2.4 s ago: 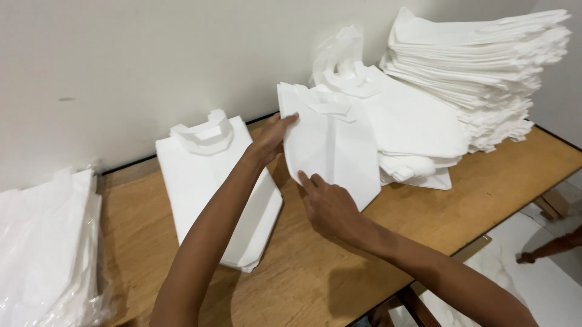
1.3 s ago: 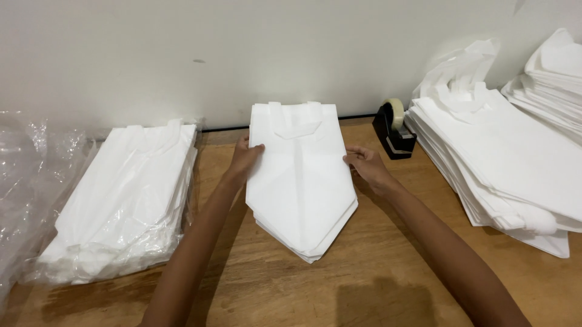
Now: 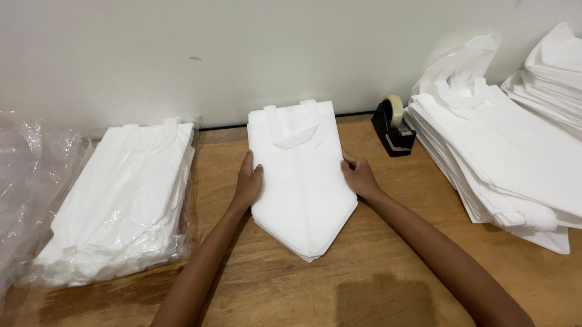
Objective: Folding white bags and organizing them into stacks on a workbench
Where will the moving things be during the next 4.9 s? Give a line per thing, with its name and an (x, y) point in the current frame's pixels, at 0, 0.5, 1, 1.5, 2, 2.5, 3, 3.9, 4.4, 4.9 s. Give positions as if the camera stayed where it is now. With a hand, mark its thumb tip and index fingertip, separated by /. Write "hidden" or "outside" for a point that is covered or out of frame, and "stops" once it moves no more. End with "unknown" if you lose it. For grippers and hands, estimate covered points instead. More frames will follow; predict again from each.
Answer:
white fabric tote bag: (509, 145) (509, 145) (509, 145) (509, 145) (513, 147) (480, 159) (348, 148) (299, 174) (303, 174) (304, 173)
left hand: (259, 167)/(249, 152) (273, 148)/(266, 127) (408, 137)/(418, 126) (473, 177)/(500, 153) (467, 172)/(479, 172) (481, 125)/(436, 122) (333, 126)/(317, 105) (261, 163)/(246, 154) (258, 164)/(249, 155) (294, 152)/(288, 138)
right hand: (341, 159)/(342, 151) (354, 159)/(361, 150) (451, 160)/(454, 144) (532, 191)/(542, 171) (499, 213)/(521, 182) (459, 200)/(456, 169) (364, 174)/(371, 152) (333, 165)/(341, 153) (337, 162)/(345, 154) (373, 166)/(385, 146)

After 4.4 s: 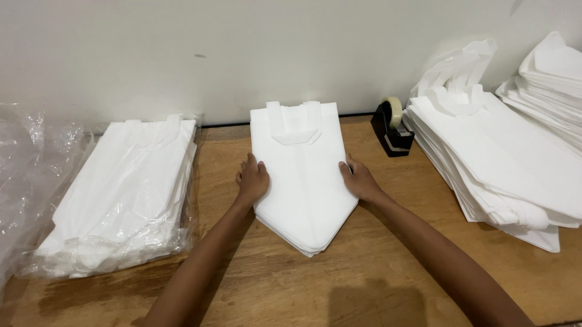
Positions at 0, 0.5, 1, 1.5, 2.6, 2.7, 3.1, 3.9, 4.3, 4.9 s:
white fabric tote bag: (502, 148) (502, 148) (502, 148) (502, 148) (428, 155) (397, 143) (310, 159) (301, 176) (301, 177) (305, 172)
left hand: (259, 162)/(250, 154) (295, 150)/(289, 137) (401, 157)/(409, 149) (456, 173)/(485, 151) (403, 131)/(392, 108) (375, 129)/(369, 102) (277, 144)/(272, 118) (261, 168)/(250, 158) (264, 178)/(250, 162) (269, 167)/(258, 147)
right hand: (337, 161)/(344, 154) (371, 165)/(384, 146) (470, 178)/(469, 165) (509, 196)/(523, 177) (400, 201)/(408, 166) (367, 198)/(379, 166) (325, 193)/(326, 170) (340, 170)/(347, 161) (340, 175)/(348, 166) (352, 175)/(362, 162)

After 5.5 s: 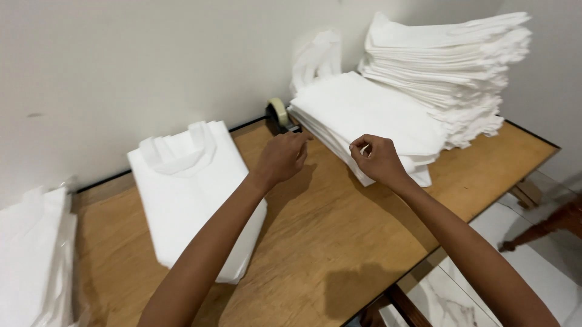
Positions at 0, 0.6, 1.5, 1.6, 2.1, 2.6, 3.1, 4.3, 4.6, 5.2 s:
white fabric tote bag: (368, 114) (368, 114) (324, 149) (305, 152) (222, 179) (201, 201) (207, 201) (199, 203) (193, 203) (184, 202)
left hand: (302, 148)/(311, 140) (336, 145)/(349, 125) (283, 108)/(255, 117) (274, 120)/(249, 124) (184, 159)/(176, 130) (138, 195)/(117, 182) (164, 199)/(147, 188) (159, 195)/(149, 182) (155, 194)/(149, 182) (197, 279)/(202, 251)
right hand: (353, 148)/(353, 149) (389, 149)/(402, 135) (331, 198)/(316, 162) (312, 209)/(293, 173) (231, 228)/(234, 200) (221, 157)/(225, 141) (188, 122)/(189, 102) (186, 174)/(187, 157) (185, 183)/(178, 157) (243, 274)/(223, 249)

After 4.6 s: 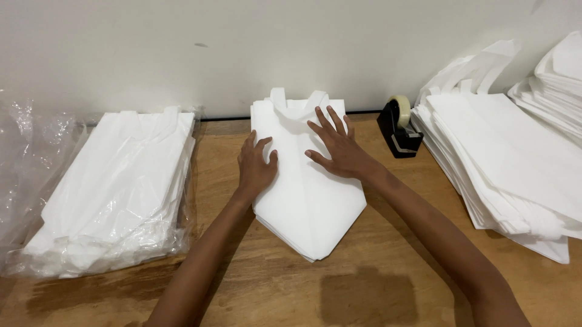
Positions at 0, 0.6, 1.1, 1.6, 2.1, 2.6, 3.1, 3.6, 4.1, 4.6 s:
left hand: (274, 152)/(271, 140) (297, 248)/(306, 225) (289, 235)/(299, 225) (295, 236)/(302, 236) (300, 235)/(304, 232) (303, 241)/(304, 234) (299, 233)/(303, 227) (302, 237)/(303, 230) stops
right hand: (307, 154)/(307, 126) (336, 264)/(324, 231) (335, 230)/(329, 223) (327, 248)/(324, 245) (332, 256)/(333, 254) (327, 245)/(326, 242) (328, 252)/(326, 249) (327, 248)/(327, 244) (327, 252)/(333, 248) (327, 247)/(331, 245)

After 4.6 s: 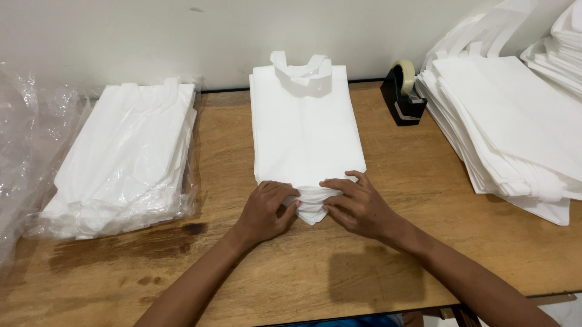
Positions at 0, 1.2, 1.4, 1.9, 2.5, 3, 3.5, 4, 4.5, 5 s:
left hand: (298, 202)/(300, 195) (300, 205)/(302, 194) (298, 199)/(301, 192) (299, 198)/(301, 190) (298, 200)/(301, 192) (298, 204)/(299, 193) (297, 201)/(299, 192) (301, 213)/(302, 195) (297, 201)/(297, 190) (302, 216)/(300, 196)
right hand: (323, 209)/(327, 206) (323, 205)/(323, 203) (321, 212)/(325, 208) (312, 214)/(316, 212) (318, 214)/(322, 212) (317, 209)/(322, 207) (318, 227)/(323, 216) (319, 209)/(322, 209) (320, 219)/(321, 214) (318, 211)/(322, 210)

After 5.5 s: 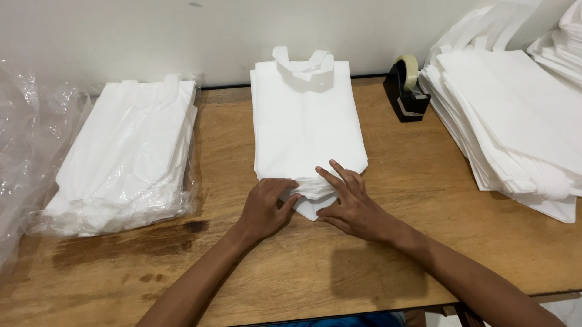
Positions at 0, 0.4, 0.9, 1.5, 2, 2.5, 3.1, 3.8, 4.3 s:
white fabric tote bag: (514, 106) (514, 106) (514, 106) (514, 106) (514, 106) (514, 106) (501, 124) (372, 110) (309, 126)
left hand: (298, 196)/(296, 185) (299, 200)/(293, 184) (300, 204)/(302, 190) (296, 207)/(302, 197) (441, 155)/(447, 137) (477, 150)/(529, 128) (484, 114)/(513, 110) (373, 76)/(364, 50) (277, 83)/(267, 74)
right hand: (318, 220)/(320, 215) (318, 204)/(323, 203) (321, 212)/(333, 205) (343, 202)/(340, 198) (497, 150)/(499, 133) (554, 163)/(575, 145) (529, 186)/(526, 154) (344, 180)/(357, 146) (352, 96)/(354, 95)

